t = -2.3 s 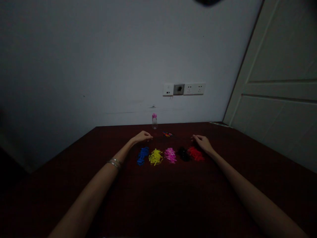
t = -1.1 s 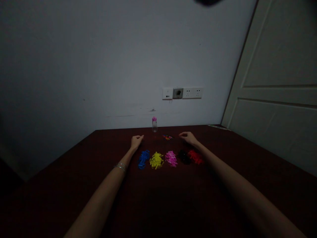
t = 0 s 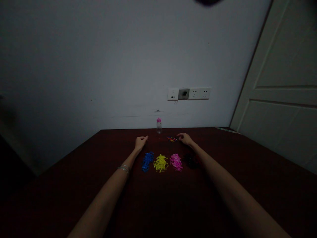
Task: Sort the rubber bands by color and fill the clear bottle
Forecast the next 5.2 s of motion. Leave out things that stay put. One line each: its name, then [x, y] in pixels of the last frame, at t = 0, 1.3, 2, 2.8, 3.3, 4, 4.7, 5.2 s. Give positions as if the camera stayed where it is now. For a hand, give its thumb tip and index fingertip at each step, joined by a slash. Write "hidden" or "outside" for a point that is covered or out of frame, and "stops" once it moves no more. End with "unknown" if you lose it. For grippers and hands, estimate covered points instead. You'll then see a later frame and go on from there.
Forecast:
black rubber band: [177, 138] [188, 148] hidden hidden hidden hidden hidden hidden
black rubber band: hidden hidden hidden hidden hidden [166, 138] [187, 155] hidden
left hand: [148, 136]/[148, 142] [148, 136]/[147, 141] [147, 138]/[148, 142] [166, 141]/[166, 140] [168, 141]/[168, 140] [164, 139]/[164, 139] [184, 154]/[186, 155] [159, 133]/[159, 138]
right hand: [181, 140]/[177, 137] [192, 151]/[187, 147] [203, 150]/[200, 148] [204, 151]/[201, 151] stops

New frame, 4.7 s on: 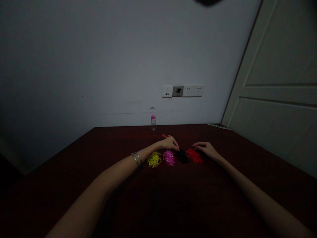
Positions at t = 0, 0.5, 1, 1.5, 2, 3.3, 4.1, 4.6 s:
black rubber band: hidden hidden hidden hidden hidden [176, 131] [179, 147] hidden
left hand: [177, 150]/[179, 151] [153, 130]/[154, 135] [142, 132]/[143, 137] [141, 133]/[143, 136] [141, 135]/[143, 136] stops
right hand: [195, 147]/[192, 147] [196, 147]/[193, 147] [197, 146]/[194, 146] [185, 137]/[184, 136] [173, 136]/[171, 133] [177, 134]/[176, 130] [183, 149]/[180, 146] [190, 143]/[188, 142]

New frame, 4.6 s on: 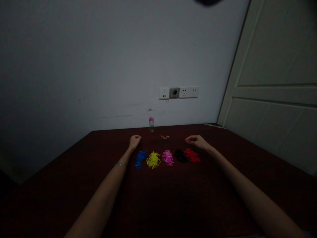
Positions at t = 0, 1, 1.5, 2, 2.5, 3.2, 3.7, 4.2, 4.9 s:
blue rubber band: hidden hidden hidden hidden [159, 137] [144, 144] hidden hidden hidden
left hand: [140, 138]/[142, 138] [154, 139]/[154, 139] [162, 138]/[161, 138] [162, 139]/[161, 139] [159, 137]/[159, 138] [142, 144]/[143, 145] [144, 143]/[143, 144] [135, 136]/[135, 138] [131, 135]/[132, 137]
right hand: [188, 143]/[186, 142] [195, 143]/[189, 142] [194, 144]/[189, 142] [194, 144]/[189, 143] [194, 144]/[189, 142] [194, 144]/[189, 143] [195, 144]/[189, 143] [193, 144]/[189, 143] [182, 141]/[179, 139]

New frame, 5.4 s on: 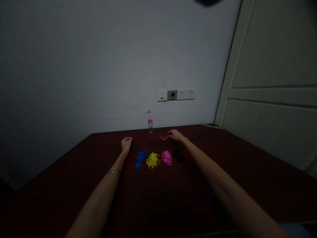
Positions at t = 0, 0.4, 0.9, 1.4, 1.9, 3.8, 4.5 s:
dark rubber band: hidden hidden hidden [168, 135] [174, 137] hidden hidden
left hand: [131, 138]/[132, 139] [132, 138]/[132, 139] [132, 139]/[132, 139] [132, 139]/[132, 139] [132, 139]/[133, 139] [162, 140]/[163, 139] [163, 141]/[162, 141]
right hand: [169, 136]/[167, 136] [164, 136]/[164, 136] [164, 137]/[163, 136] [168, 135]/[168, 135] [174, 136]/[175, 137] [185, 143]/[183, 145] [185, 143]/[184, 145]

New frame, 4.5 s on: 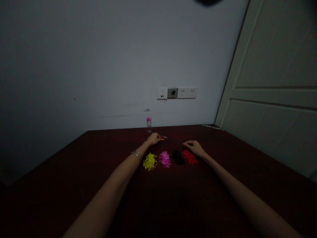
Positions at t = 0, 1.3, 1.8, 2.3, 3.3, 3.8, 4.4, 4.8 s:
red rubber band: [160, 139] [165, 147] [188, 153] hidden hidden hidden hidden hidden
left hand: [161, 140]/[160, 140] [163, 147]/[164, 148] [186, 152]/[187, 153] [165, 134]/[165, 137] [129, 135]/[131, 139] [131, 136]/[133, 140] stops
right hand: [184, 144]/[183, 146] [185, 142]/[183, 144] [186, 141]/[184, 143] [186, 141]/[184, 143] [181, 143]/[178, 142] [169, 140]/[166, 139] [164, 139]/[163, 140] [165, 139]/[165, 140]

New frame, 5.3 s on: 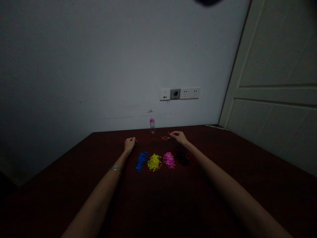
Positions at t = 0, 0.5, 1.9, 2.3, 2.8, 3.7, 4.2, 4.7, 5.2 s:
red rubber band: hidden hidden hidden hidden [163, 139] [170, 139] [188, 148] [191, 151] hidden
left hand: [135, 138]/[137, 142] [134, 138]/[137, 142] [155, 139]/[156, 137] [162, 139]/[161, 139] [163, 138]/[162, 139] [168, 139]/[169, 140] [184, 148]/[185, 149] [188, 150]/[189, 150] [148, 135]/[148, 137]
right hand: [170, 134]/[170, 135] [171, 132]/[171, 133] [193, 141]/[193, 141] stops

